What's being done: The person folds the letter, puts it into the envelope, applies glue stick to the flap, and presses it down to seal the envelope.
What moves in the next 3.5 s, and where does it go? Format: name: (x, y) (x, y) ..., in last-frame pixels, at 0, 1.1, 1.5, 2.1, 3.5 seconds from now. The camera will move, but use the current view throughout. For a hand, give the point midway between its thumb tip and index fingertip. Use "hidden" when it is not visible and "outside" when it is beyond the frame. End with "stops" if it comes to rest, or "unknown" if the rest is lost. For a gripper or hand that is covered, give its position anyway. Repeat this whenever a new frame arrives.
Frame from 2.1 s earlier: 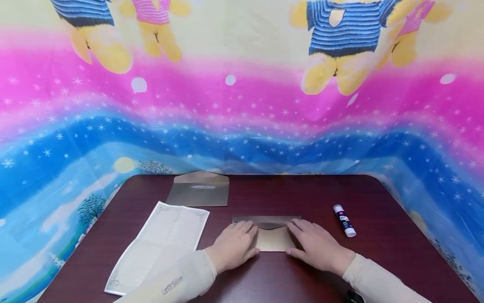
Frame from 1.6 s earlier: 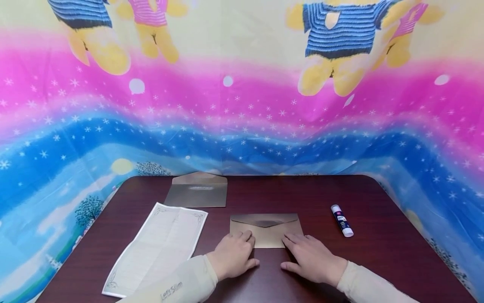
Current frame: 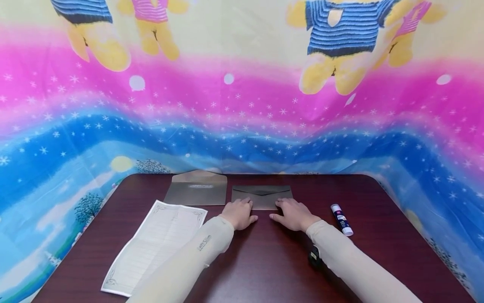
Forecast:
left hand: (257, 211) (257, 210) (256, 209) (256, 207) (247, 241)
right hand: (276, 211) (277, 210) (275, 211) (274, 208) (269, 238)

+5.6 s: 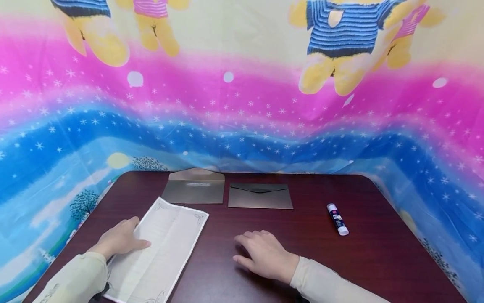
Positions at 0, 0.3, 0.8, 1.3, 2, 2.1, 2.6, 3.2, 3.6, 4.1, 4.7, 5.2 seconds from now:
white letter paper: hidden (159, 248) (183, 244) (214, 241) (240, 231) (241, 231) (248, 229) (246, 224) (251, 240) (247, 255) (250, 266) (244, 250)
right hand: (237, 250) (244, 247) (256, 239) (258, 233) (266, 224) (267, 224) (273, 222) (274, 222) (277, 224) (273, 227) (259, 229) (276, 210)

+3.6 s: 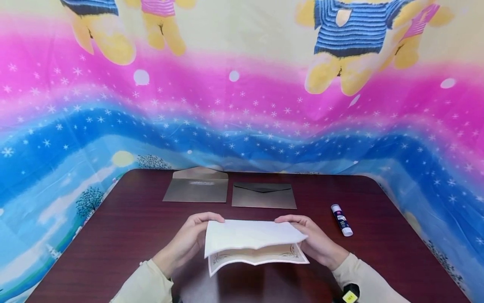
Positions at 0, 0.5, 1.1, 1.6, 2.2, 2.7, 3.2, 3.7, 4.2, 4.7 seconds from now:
white letter paper: (256, 239) (252, 254) (254, 265) (249, 249) (256, 233) (257, 229) (259, 242) (262, 249) (261, 255) (260, 267)
left hand: (223, 224) (223, 228) (247, 247) (243, 234) (243, 223) (240, 224) (239, 231) (241, 237) (245, 245) (258, 247)
right hand: (282, 224) (277, 226) (264, 228) (281, 210) (270, 232) (272, 230) (277, 232) (280, 233) (275, 233) (265, 238)

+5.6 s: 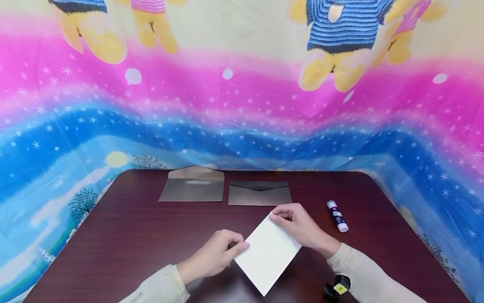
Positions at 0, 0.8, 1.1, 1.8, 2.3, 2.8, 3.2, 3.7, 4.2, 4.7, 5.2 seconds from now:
white letter paper: (267, 252) (247, 205) (243, 206) (251, 227) (258, 223) (263, 222) (262, 222) (262, 222) (265, 220) stops
brown paper envelope: (193, 185) (193, 185) (193, 185) (193, 185) (193, 185) (193, 185) (193, 185) (193, 187) (193, 192) (189, 199) (191, 196)
left hand: (246, 253) (240, 225) (238, 227) (238, 244) (218, 216) (183, 195) (169, 194) (172, 201) (163, 196) (160, 195) (168, 191)
right hand: (272, 218) (250, 233) (255, 232) (264, 232) (271, 229) (274, 227) (274, 228) (273, 228) (276, 225) stops

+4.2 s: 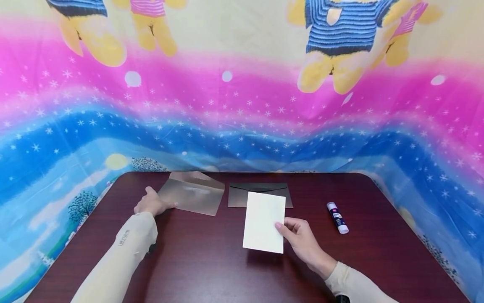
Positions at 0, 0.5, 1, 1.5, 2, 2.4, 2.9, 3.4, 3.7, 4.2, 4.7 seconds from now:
white letter paper: (265, 222) (264, 222) (266, 221) (271, 222) (271, 224) (273, 225) (264, 232) (261, 232) (263, 231) stops
brown paper envelope: (192, 194) (188, 201) (190, 198) (188, 204) (192, 214) (210, 223) (231, 235) (234, 236) (233, 235) (234, 236) (237, 237)
left hand: (163, 198) (159, 197) (167, 193) (168, 200) (177, 204) (198, 214) (220, 220) (224, 220) stops
right hand: (276, 227) (277, 227) (279, 226) (284, 229) (285, 231) (287, 233) (276, 235) (273, 235) (275, 235) (281, 238) (276, 236)

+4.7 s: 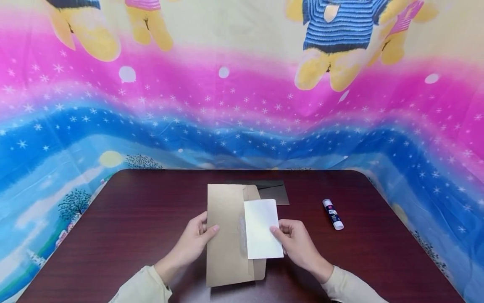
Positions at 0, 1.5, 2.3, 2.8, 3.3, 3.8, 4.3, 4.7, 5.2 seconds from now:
white letter paper: (263, 229) (258, 225) (259, 225) (259, 225) (258, 224) (255, 214) hidden hidden hidden
brown paper envelope: (234, 234) (240, 233) (244, 234) (245, 235) (245, 238) (245, 237) (237, 224) (222, 206) (229, 210)
left hand: (222, 219) (229, 221) (233, 222) (236, 224) (236, 226) (237, 229) (227, 223) (216, 213) (222, 216)
right hand: (272, 233) (265, 232) (262, 233) (260, 236) (257, 238) (259, 235) (262, 218) (272, 227) (260, 225)

